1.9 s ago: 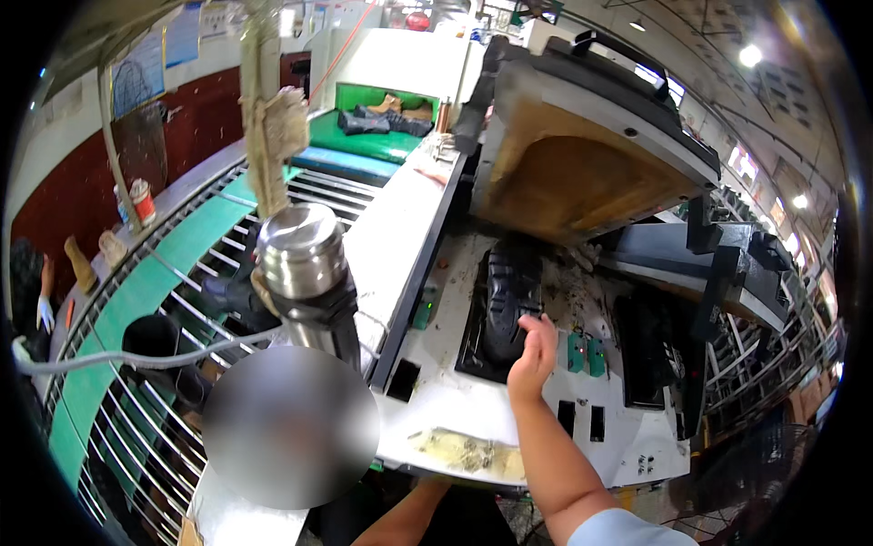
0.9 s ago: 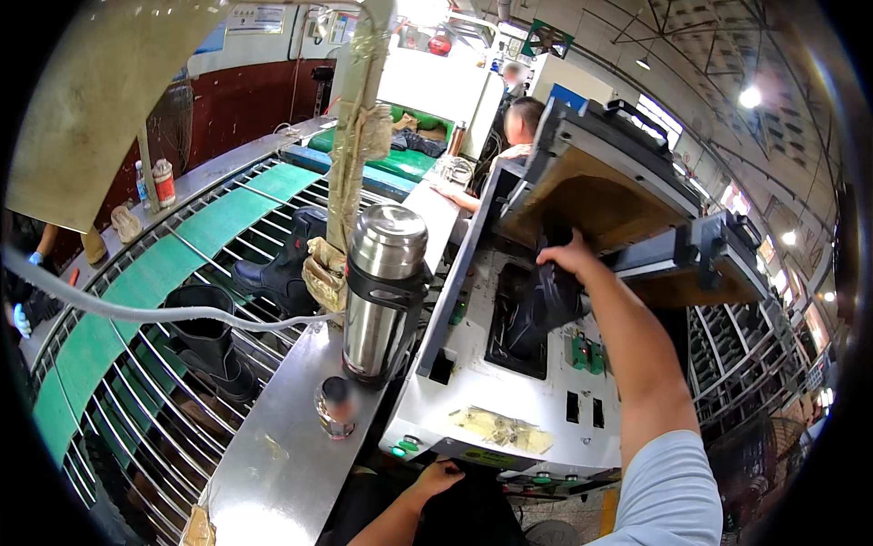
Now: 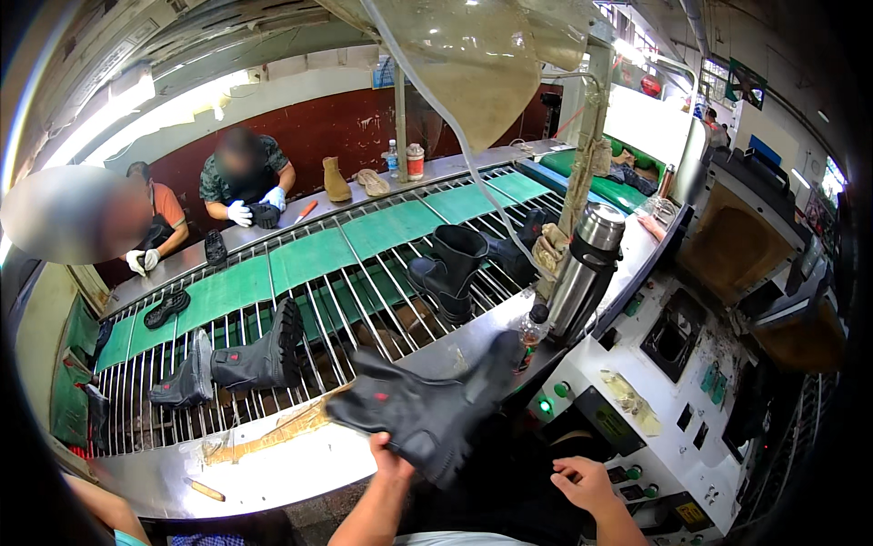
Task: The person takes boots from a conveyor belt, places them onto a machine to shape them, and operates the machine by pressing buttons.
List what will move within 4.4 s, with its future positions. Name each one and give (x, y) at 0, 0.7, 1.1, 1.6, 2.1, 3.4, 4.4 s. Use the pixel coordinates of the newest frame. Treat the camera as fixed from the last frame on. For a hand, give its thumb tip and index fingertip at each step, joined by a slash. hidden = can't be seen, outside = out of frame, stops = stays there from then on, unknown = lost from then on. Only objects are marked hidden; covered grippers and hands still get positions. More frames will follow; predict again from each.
black boot: (423, 403) (353, 293) (405, 290) stops
black boot: (259, 355) (259, 355) (266, 357) (283, 341) (309, 312) (483, 456) (483, 356)
left hand: (388, 436)/(406, 405) (374, 328)/(348, 315) (247, 368)/(243, 390) (273, 339)/(241, 351) (296, 301)/(284, 299) (451, 479)/(443, 430) (441, 353)/(422, 328)
right hand: (554, 476)/(558, 467) (569, 500)/(570, 498) (567, 496)/(568, 493) (565, 496)/(567, 494) (557, 491)/(558, 490) (543, 484)/(558, 471) (493, 447)/(484, 435)

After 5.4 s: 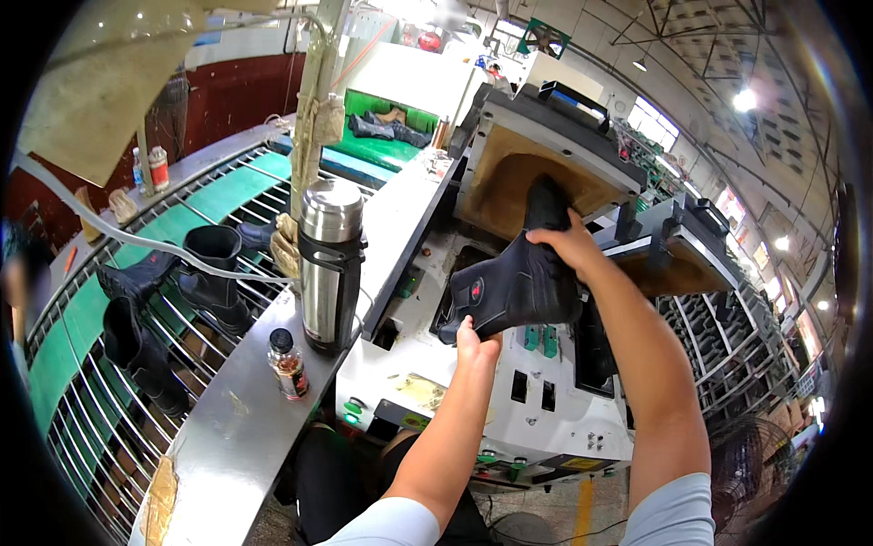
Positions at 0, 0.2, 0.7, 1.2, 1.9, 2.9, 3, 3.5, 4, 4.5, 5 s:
black boot: (516, 280) (519, 268) (504, 270) (480, 293) (480, 292) (485, 289) (485, 289) hidden hidden hidden hidden
black boot: hidden hidden hidden (603, 339) (603, 339) (603, 339) (601, 334) (594, 337) (615, 324) (622, 403) (214, 490)
left hand: (466, 313)/(476, 302) (482, 310)/(493, 298) (481, 317)/(504, 315) (405, 447)/(412, 454) (365, 433)/(370, 433) (352, 414)/(330, 399) (356, 414)/(334, 395) (349, 447)/(351, 446) (337, 449)/(341, 445) (437, 486)/(440, 470) (223, 534)/(236, 491)
right hand: (534, 236)/(569, 213) (520, 223)/(556, 192) (501, 230)/(534, 202) (468, 274)/(501, 255) (465, 291)/(489, 277) (557, 367)/(570, 353) (591, 363)/(606, 351) (591, 343)/(615, 337) (627, 327)/(657, 311) (651, 448)/(677, 411) outside/(336, 522)

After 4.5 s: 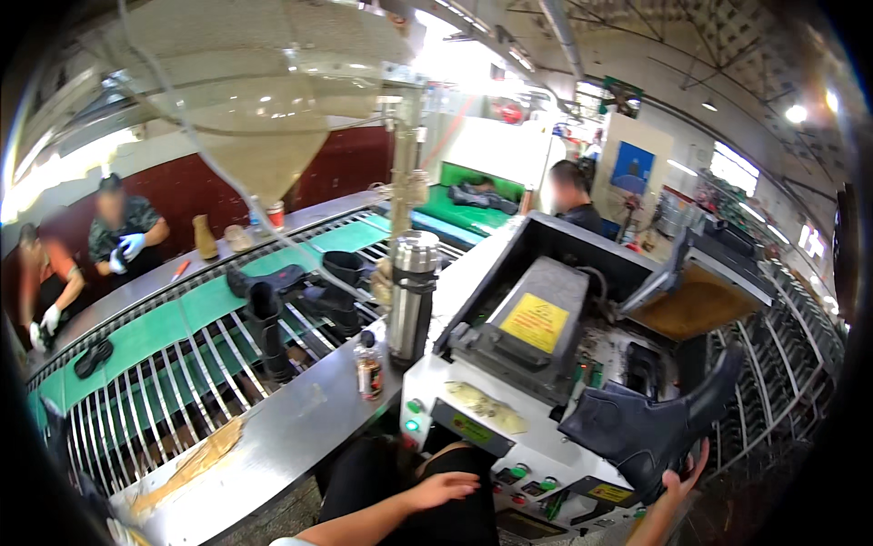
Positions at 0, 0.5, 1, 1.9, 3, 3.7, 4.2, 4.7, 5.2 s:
black boot: (652, 426) (295, 416) (185, 385) (209, 359) stops
black boot: (265, 280) (265, 280) (265, 280) (260, 283) (318, 422) (334, 458) (325, 480) (328, 469) (351, 468)
left hand: (468, 489)/(477, 479) (266, 456)/(294, 433) (198, 388)/(185, 381) (264, 284)/(246, 298) (267, 447)/(303, 432) (323, 481)/(305, 458) (328, 512)/(310, 471) (328, 503)/(310, 462) (326, 481)/(312, 469)
right hand: (671, 469)/(708, 436) (369, 493)/(363, 458) (358, 491)/(359, 481) (318, 437)/(325, 439) (334, 439)/(320, 427) (360, 497)/(351, 503) (343, 473)/(319, 473) (377, 485)/(383, 470) (373, 447)/(388, 422)

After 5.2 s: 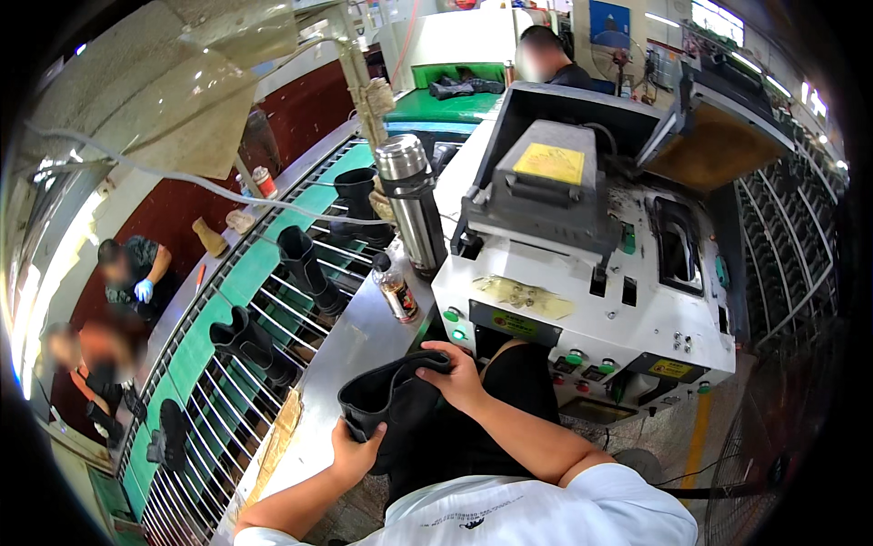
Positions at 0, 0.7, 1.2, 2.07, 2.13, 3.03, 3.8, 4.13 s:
black boot: (398, 403) (375, 346) (529, 240) (698, 231) (698, 229) (696, 225) (687, 233) (678, 240)
left hand: (383, 423)/(366, 414) (307, 349)/(287, 339) (482, 198)/(467, 183) (662, 268)/(671, 258) (664, 267)/(674, 257) (679, 281)/(707, 290) (665, 334)/(664, 305) (670, 333)/(666, 306)
right hand: (417, 373)/(424, 342) (448, 382)/(469, 382) (590, 305)/(553, 275) (716, 185)/(738, 167) (712, 182)/(736, 160) (701, 191)/(719, 154) (685, 223)/(710, 198) (671, 227)/(699, 210)

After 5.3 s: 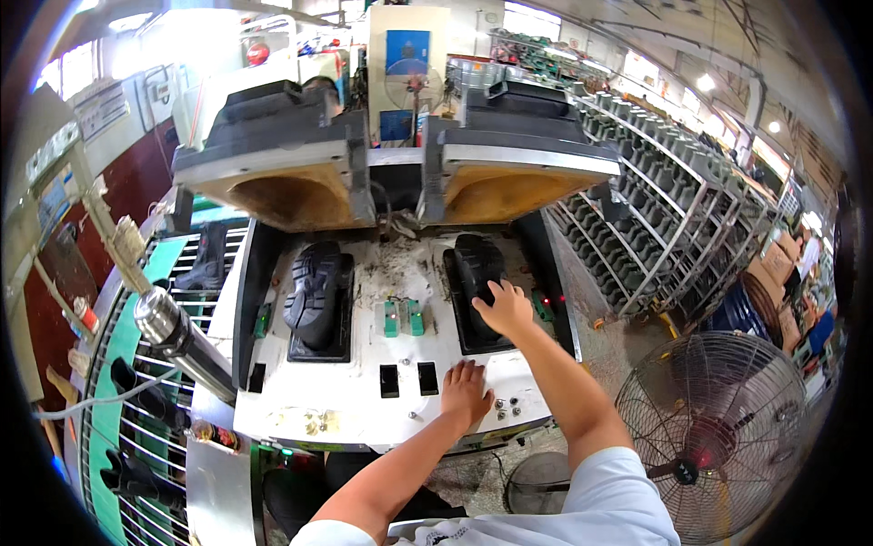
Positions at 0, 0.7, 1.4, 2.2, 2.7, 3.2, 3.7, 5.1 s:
black boot: (315, 293) (315, 293) (315, 293) (315, 293) (315, 293) (315, 293) (334, 296) (215, 514)
left hand: (489, 390)/(477, 363) (491, 332)/(491, 317) (483, 333)/(487, 323) (486, 400)/(487, 387) (440, 458)/(444, 457) (297, 481)/(303, 481) (253, 504)/(259, 508) (232, 542)/(242, 509)
right hand: (478, 305)/(492, 285) (477, 413)/(474, 412) (447, 405)/(445, 406) (483, 434)/(479, 432) (533, 435)/(539, 437) (386, 468)/(384, 458) (311, 290)/(342, 245) (265, 521)/(250, 466)

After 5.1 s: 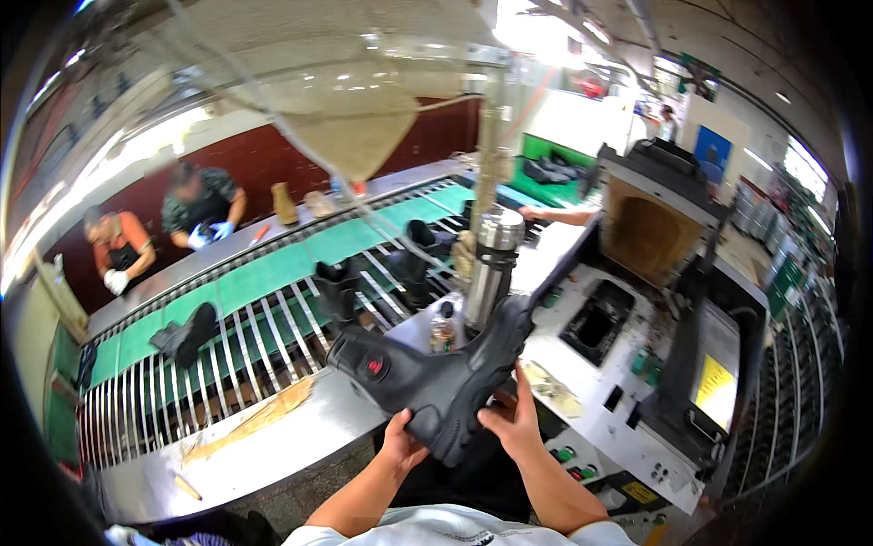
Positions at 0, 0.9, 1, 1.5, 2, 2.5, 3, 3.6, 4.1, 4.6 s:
black boot: (436, 382) (275, 332) (274, 333) (283, 333) stops
black boot: (184, 336) (184, 336) (184, 336) (193, 342) (196, 335) (212, 331) (212, 346) (351, 365) (573, 332) (630, 300)
left hand: (406, 411)/(437, 399) (289, 356)/(271, 349) (295, 359)/(272, 348) (185, 353)/(181, 372) (210, 353)/(196, 364) (212, 339)/(202, 337) (193, 336)/(191, 344) (280, 362)/(290, 347) (508, 321)/(517, 319) (584, 332)/(600, 328)
right hand: (483, 416)/(508, 373) (374, 462)/(375, 460) (355, 443)/(356, 440) (335, 426)/(342, 426) (338, 423)/(345, 421) (342, 426)/(344, 423) (330, 428)/(333, 427) (396, 409)/(381, 392) (614, 323)/(640, 320) (638, 262)/(682, 255)

